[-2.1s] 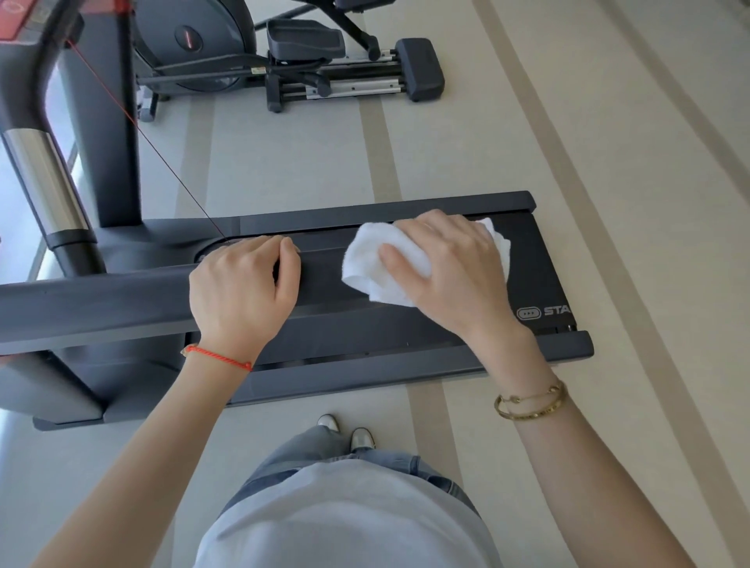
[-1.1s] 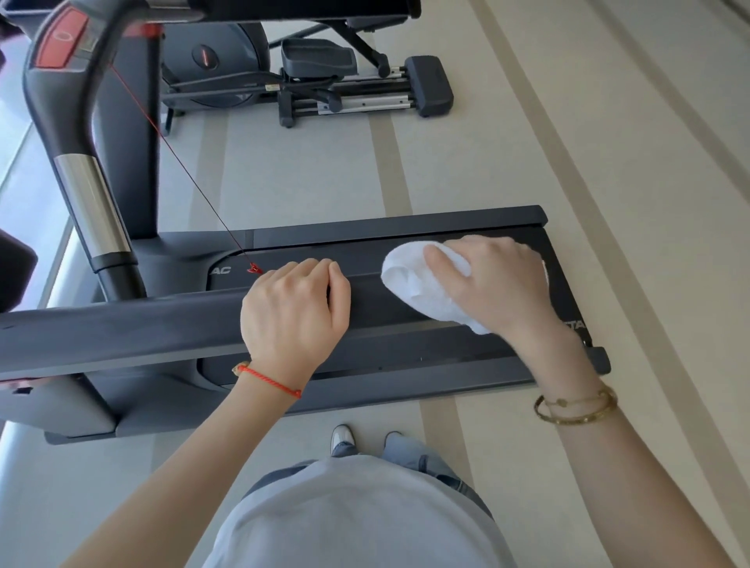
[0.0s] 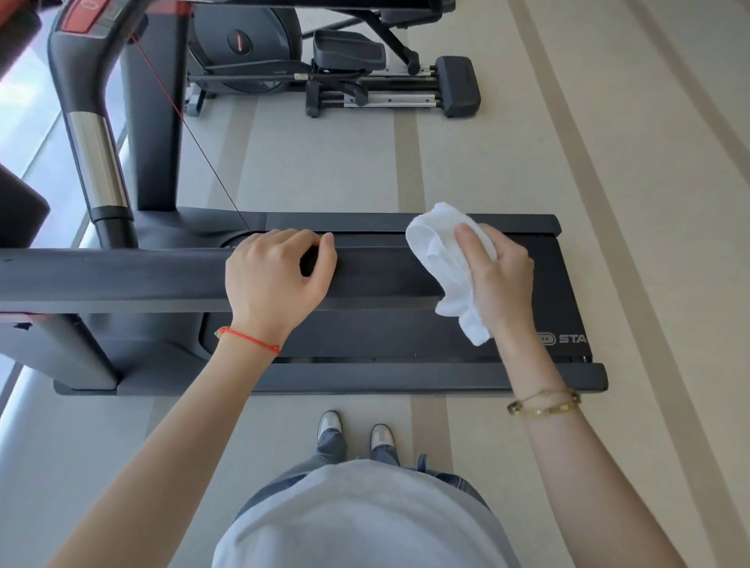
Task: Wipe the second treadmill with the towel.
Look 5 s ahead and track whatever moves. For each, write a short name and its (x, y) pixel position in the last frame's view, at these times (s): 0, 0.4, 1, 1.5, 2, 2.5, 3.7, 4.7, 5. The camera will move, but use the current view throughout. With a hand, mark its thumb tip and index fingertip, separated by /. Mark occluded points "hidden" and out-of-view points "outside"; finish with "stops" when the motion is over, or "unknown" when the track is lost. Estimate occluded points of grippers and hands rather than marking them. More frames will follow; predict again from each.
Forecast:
white towel: (451, 267) (457, 270) (391, 260) (410, 272) (412, 263) (442, 264) (177, 261) (123, 260) (104, 262)
left hand: (314, 228)/(303, 269) (310, 231)/(298, 271) (306, 229)/(304, 266) (307, 230)/(301, 269) (306, 231)/(301, 269) (308, 231)/(298, 271) outside/(24, 231) outside/(2, 258) outside
right hand: (462, 229)/(460, 256) (458, 228)/(462, 260) (389, 244)/(408, 255) (406, 237)/(425, 256) (413, 261)/(423, 240) (435, 276)/(459, 240) (159, 236)/(202, 245) (98, 240)/(143, 229) (84, 249)/(117, 226)

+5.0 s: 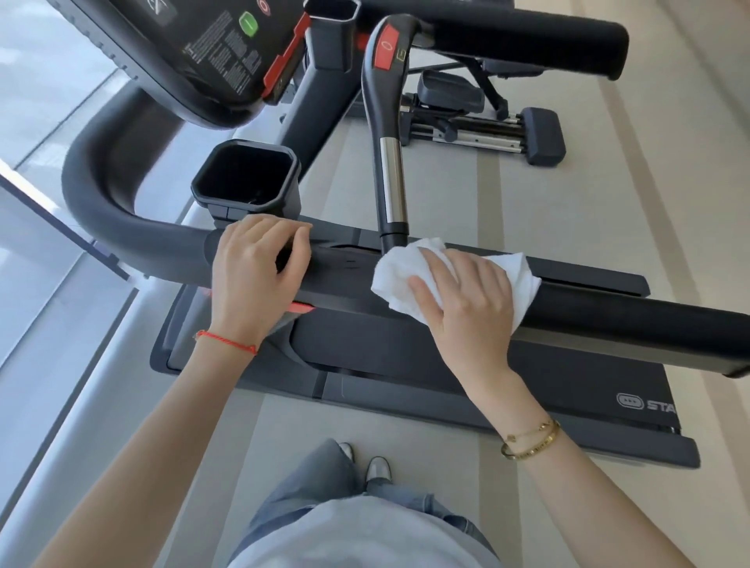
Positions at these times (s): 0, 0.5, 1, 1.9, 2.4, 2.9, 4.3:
white towel: (428, 279) (257, 250) (245, 244) (300, 257) (442, 274) (472, 286) (485, 291)
left hand: (295, 224)/(303, 235) (194, 209)/(201, 224) (177, 209)/(171, 240) (207, 220)/(219, 223) (341, 231)/(342, 246) (342, 229)/(335, 262) (420, 245)/(419, 255)
right hand: (425, 266)/(438, 249) (246, 236)/(278, 223) (244, 226)/(271, 229) (293, 254)/(322, 233) (459, 251)/(465, 267) (478, 271)/(488, 261) (503, 270)/(507, 267)

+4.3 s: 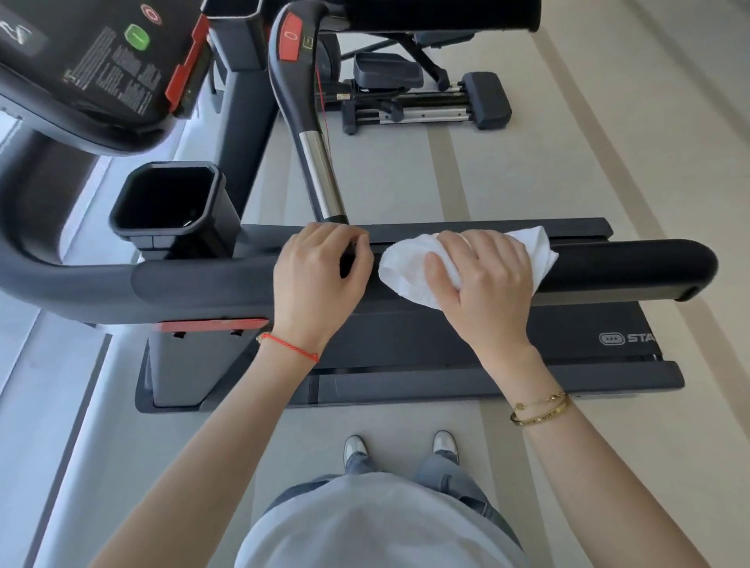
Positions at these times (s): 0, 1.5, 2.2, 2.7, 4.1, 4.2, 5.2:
white towel: (431, 267) (644, 261) (661, 263) (635, 266) (336, 270) (315, 269) (284, 272)
left hand: (354, 235)/(358, 245) (567, 224)/(554, 260) (562, 225)/(548, 265) (565, 225)/(540, 260) (261, 251)/(270, 246) (244, 252)/(255, 251) (222, 263)/(239, 245)
right hand: (443, 244)/(449, 239) (672, 226)/(661, 253) (689, 238)/(665, 239) (640, 225)/(651, 255) (333, 258)/(347, 239) (310, 258)/(328, 239) (270, 268)/(290, 245)

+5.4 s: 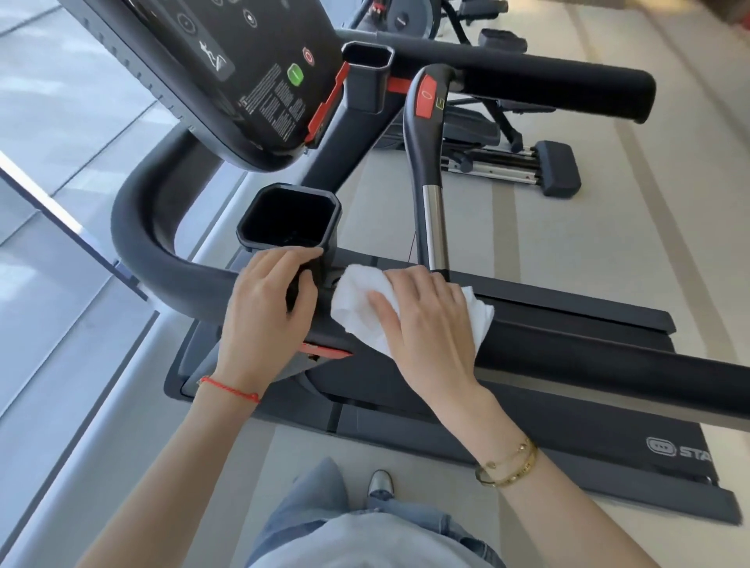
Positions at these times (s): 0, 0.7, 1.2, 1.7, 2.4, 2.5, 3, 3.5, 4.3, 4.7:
white towel: (375, 307) (329, 254) (324, 234) (290, 214) (328, 232) (328, 239) (327, 236) (328, 232) (322, 237) (319, 232)
left hand: (301, 272)/(318, 252) (247, 203)/(253, 183) (255, 199)/(262, 181) (258, 201)/(263, 184) (258, 202)/(265, 184) (259, 202)/(266, 183) (258, 201)/(265, 182) (255, 201)/(261, 182) (257, 201)/(261, 185) (240, 203)/(254, 189)
right hand: (380, 287)/(390, 285) (321, 222)/(346, 225) (323, 198)/(335, 190) (276, 187)/(285, 181) (316, 195)/(334, 193) (317, 206)/(339, 206) (322, 200)/(336, 205) (314, 194)/(328, 197) (316, 221)/(339, 207) (329, 225)/(335, 212)

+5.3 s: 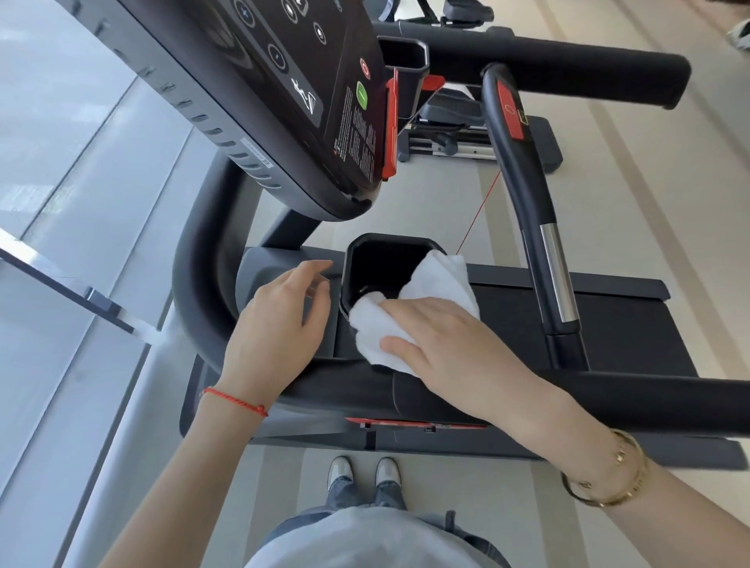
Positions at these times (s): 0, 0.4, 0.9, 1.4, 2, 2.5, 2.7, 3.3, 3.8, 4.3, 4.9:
white towel: (416, 302) (414, 298) (373, 286) (381, 277) (410, 276) (426, 281) (427, 296) (431, 301) (411, 281) (403, 289) (407, 292)
left hand: (319, 285)/(330, 262) (316, 285)/(327, 263) (303, 282)/(314, 255) (312, 286)/(320, 261) (354, 273)/(346, 244) (355, 274)/(348, 241) (354, 273)/(346, 239) (354, 273)/(348, 240) (348, 271)/(347, 241) stops
right hand: (383, 332)/(380, 310) (392, 353)/(374, 317) (338, 286)/(319, 257) (361, 270)/(337, 236) (402, 248)/(392, 221) (410, 247)/(403, 230) (422, 276)/(437, 244) (422, 276)/(441, 257) (407, 285)/(394, 243) (410, 287)/(377, 276) (408, 295)/(405, 305)

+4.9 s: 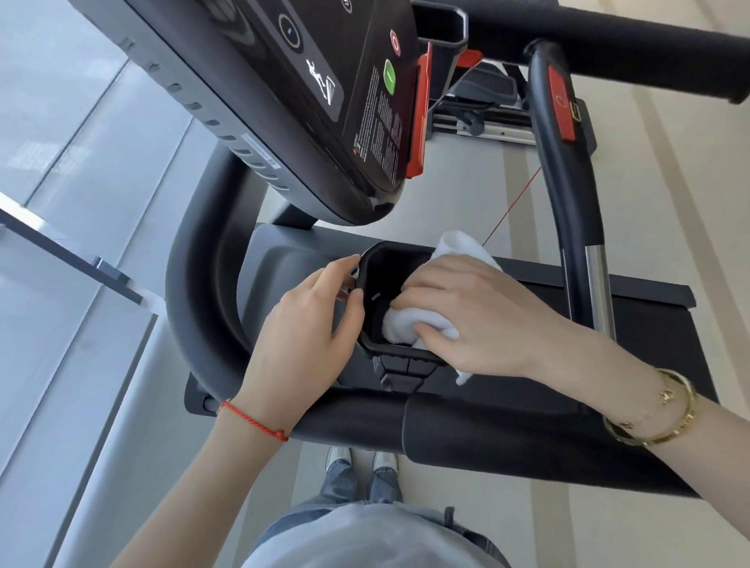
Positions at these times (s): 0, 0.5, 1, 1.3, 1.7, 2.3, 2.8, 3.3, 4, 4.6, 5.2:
white towel: (424, 314) (408, 294) (415, 310) (415, 306) (408, 312) (407, 314) (414, 317) (420, 320) (450, 291) (422, 269) (449, 301)
right hand: (426, 318)/(421, 328) (404, 288)/(384, 268) (429, 309)/(405, 298) (412, 295)/(391, 289) (429, 331)/(400, 333) (439, 337)/(403, 334) (419, 322)/(413, 331) (412, 320)/(397, 322) (447, 275)/(448, 230) (419, 246)/(402, 228) (438, 303)/(465, 257)

